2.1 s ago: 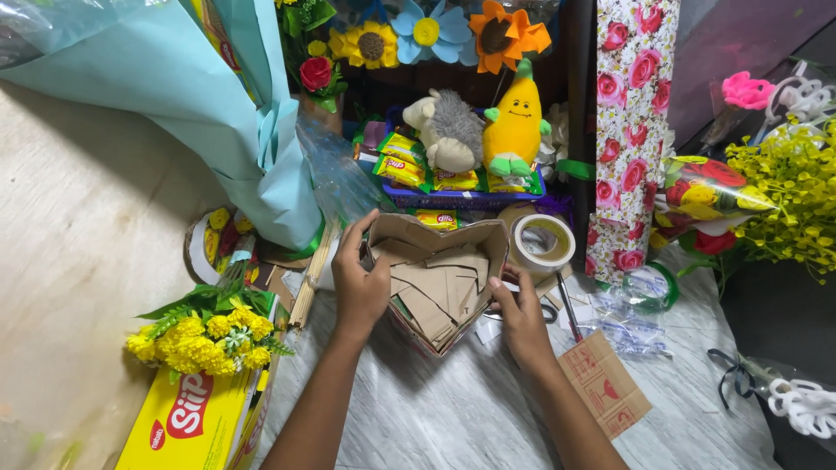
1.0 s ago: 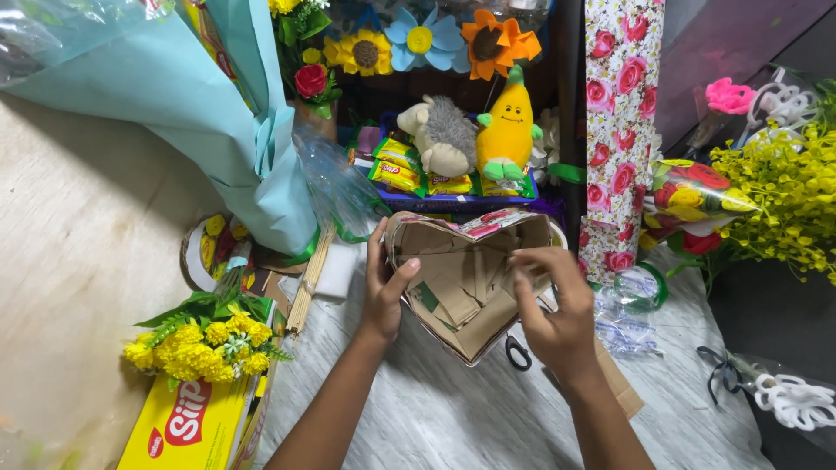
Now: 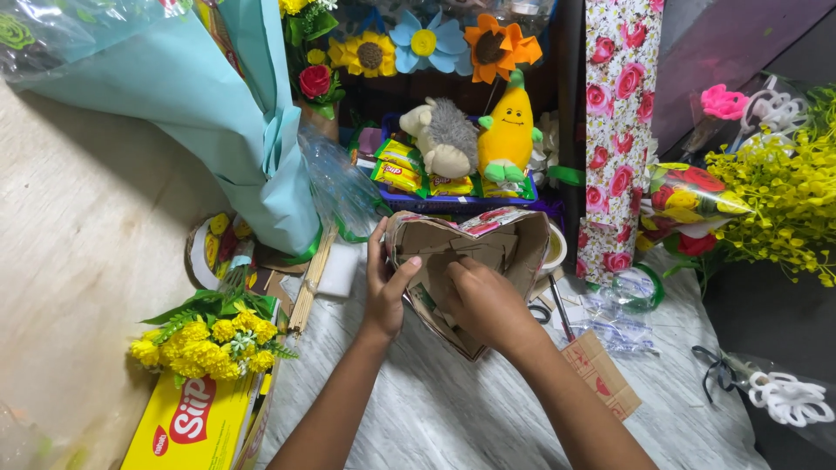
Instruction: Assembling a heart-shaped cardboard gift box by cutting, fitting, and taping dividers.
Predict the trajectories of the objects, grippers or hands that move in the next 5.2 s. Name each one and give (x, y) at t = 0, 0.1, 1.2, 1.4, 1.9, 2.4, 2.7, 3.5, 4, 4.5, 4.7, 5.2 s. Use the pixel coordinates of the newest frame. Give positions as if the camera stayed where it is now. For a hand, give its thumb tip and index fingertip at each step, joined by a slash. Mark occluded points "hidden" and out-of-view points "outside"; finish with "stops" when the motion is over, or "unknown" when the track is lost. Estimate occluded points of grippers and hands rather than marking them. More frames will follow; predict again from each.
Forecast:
heart-shaped cardboard box: (466, 277) (465, 275) (458, 272) (459, 272) (457, 271) (461, 275) (458, 274) (455, 270) (449, 262) stops
left hand: (419, 260)/(386, 216) (418, 259)/(385, 216) (405, 252)/(374, 217) (408, 253)/(377, 217) (405, 249)/(374, 216) (405, 252)/(376, 216) (404, 251)/(373, 215) (403, 247)/(373, 214) (393, 245)/(361, 215) stops
right hand: (448, 292)/(450, 280) (442, 299)/(446, 288) (445, 285)/(440, 275) (431, 294)/(428, 294) (475, 279)/(472, 261) (483, 271)/(479, 269) (474, 272)/(467, 262) (433, 290)/(433, 284) (450, 291)/(444, 286) (444, 281)/(444, 288) (433, 285)/(428, 276) (434, 289)/(433, 278)

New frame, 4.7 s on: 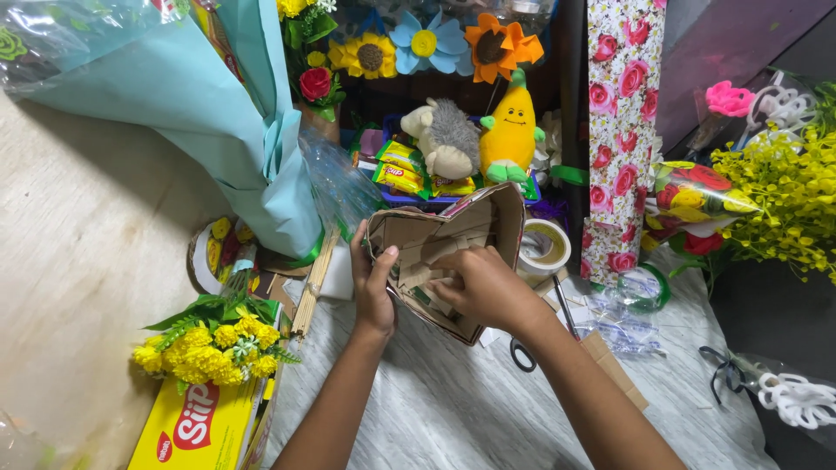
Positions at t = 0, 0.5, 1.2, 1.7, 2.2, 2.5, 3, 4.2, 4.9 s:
right hand: (435, 287)/(430, 278) (436, 290)/(436, 280) (435, 305)/(440, 295) (453, 307)/(446, 277) (459, 309)/(451, 285) (456, 297)/(448, 288) (454, 293)/(457, 293) (427, 289)/(430, 281) (483, 236)/(483, 230)

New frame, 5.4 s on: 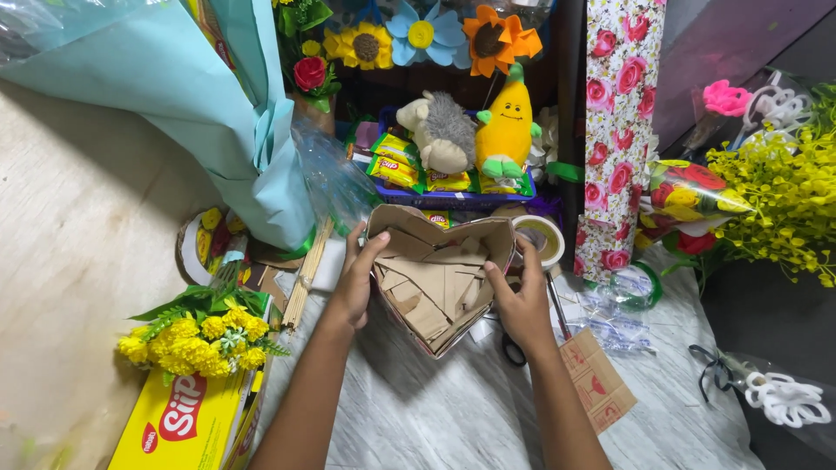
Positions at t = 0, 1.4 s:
left hand: (388, 233)/(362, 221) (341, 271)/(329, 244)

